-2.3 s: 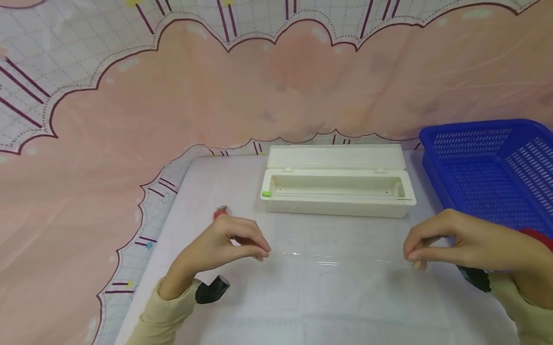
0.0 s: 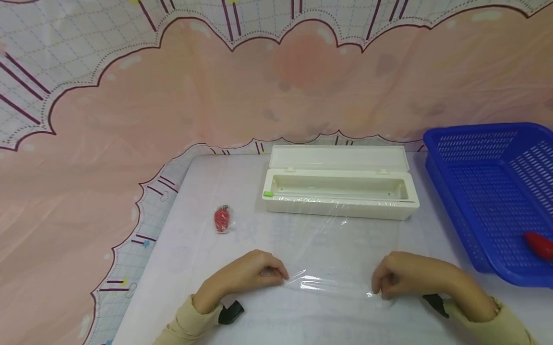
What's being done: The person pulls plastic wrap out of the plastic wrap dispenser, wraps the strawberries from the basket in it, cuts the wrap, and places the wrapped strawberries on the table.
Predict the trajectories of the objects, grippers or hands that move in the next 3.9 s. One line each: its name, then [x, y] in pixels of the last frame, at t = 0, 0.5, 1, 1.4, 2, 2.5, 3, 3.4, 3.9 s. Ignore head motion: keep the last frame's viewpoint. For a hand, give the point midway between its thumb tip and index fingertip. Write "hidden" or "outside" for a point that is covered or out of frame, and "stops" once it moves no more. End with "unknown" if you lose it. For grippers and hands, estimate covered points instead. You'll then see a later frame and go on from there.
right hand: [373, 297] [377, 300] [374, 299] [373, 300] [374, 293] [383, 271] [401, 251] [422, 236] [455, 215]

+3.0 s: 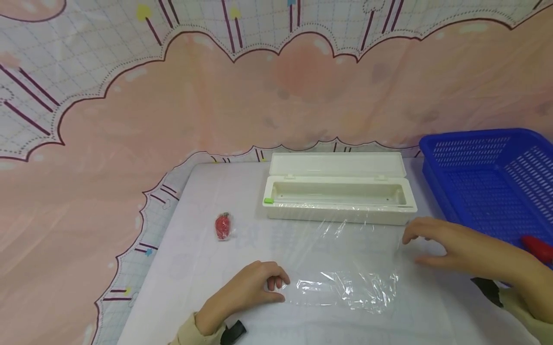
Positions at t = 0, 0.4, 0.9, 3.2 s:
right hand: [401, 254] [420, 239] [452, 217] unknown

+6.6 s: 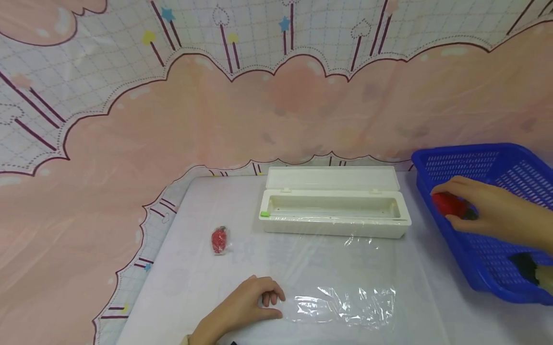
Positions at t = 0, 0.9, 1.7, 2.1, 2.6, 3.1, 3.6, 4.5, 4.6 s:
red strawberry with green leaves: [451, 205] [393, 228] [359, 252] [343, 264] [334, 275] [331, 290] [329, 298] stops
right hand: [433, 209] [375, 231] [347, 255] [333, 267] [323, 278] [319, 294] [317, 301] [320, 299] [321, 298]

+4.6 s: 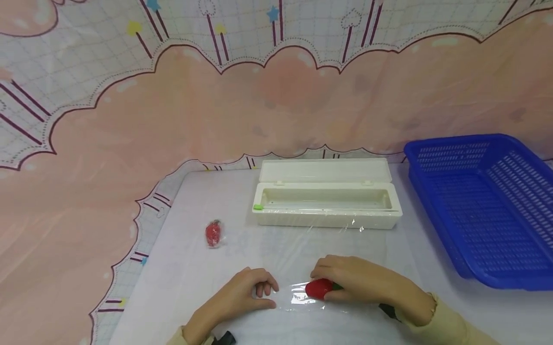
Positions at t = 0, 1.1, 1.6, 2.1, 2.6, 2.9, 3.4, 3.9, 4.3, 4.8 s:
clear plastic wrap sheet: [318, 262] [320, 269] [323, 267] [321, 260] [319, 260] [319, 261] [318, 258] [317, 249] stops
red strawberry with green leaves: [321, 289] [319, 286] [319, 286] [319, 286] [319, 286] [319, 286] [319, 286] [318, 279] [318, 277] [312, 264]
left hand: [271, 298] [266, 298] [272, 303] [281, 306] [267, 306] [266, 304] [266, 300] [267, 283] [265, 277] [265, 267]
right hand: [313, 289] [349, 293] [345, 298] [346, 301] [354, 299] [358, 300] [358, 303] [351, 287] [352, 280] [347, 269]

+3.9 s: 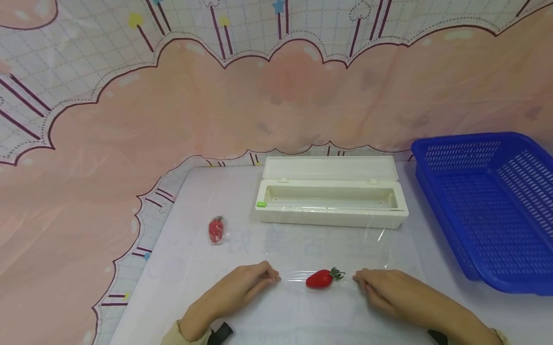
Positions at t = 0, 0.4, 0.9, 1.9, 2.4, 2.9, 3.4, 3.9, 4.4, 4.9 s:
red strawberry with green leaves: [321, 279] [321, 276] [316, 264] stops
left hand: [270, 282] [268, 275] [268, 265] [271, 256] [271, 254] [273, 254] [276, 256] [275, 257] [276, 260] [281, 262]
right hand: [354, 287] [356, 281] [351, 269] [350, 255] [349, 257] [350, 259] [350, 259] [353, 258] [348, 260] [344, 264]

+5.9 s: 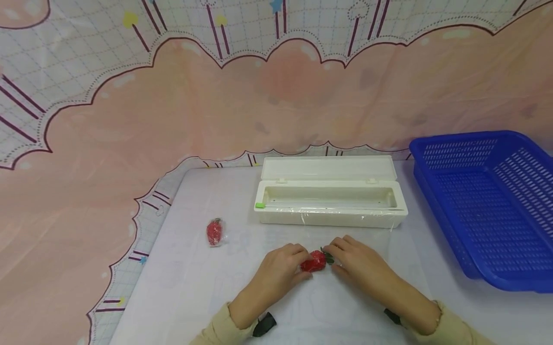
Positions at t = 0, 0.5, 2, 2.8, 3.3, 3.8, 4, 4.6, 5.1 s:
clear plastic wrap sheet: [320, 241] [320, 241] [319, 233] [317, 230] stops
red strawberry with green leaves: [315, 261] [315, 260] [315, 244] [314, 240] stops
left hand: [306, 267] [306, 263] [304, 242] [298, 236] [308, 241] [307, 242] [307, 239] stops
right hand: [324, 259] [319, 259] [316, 247] [313, 243] [312, 242] stops

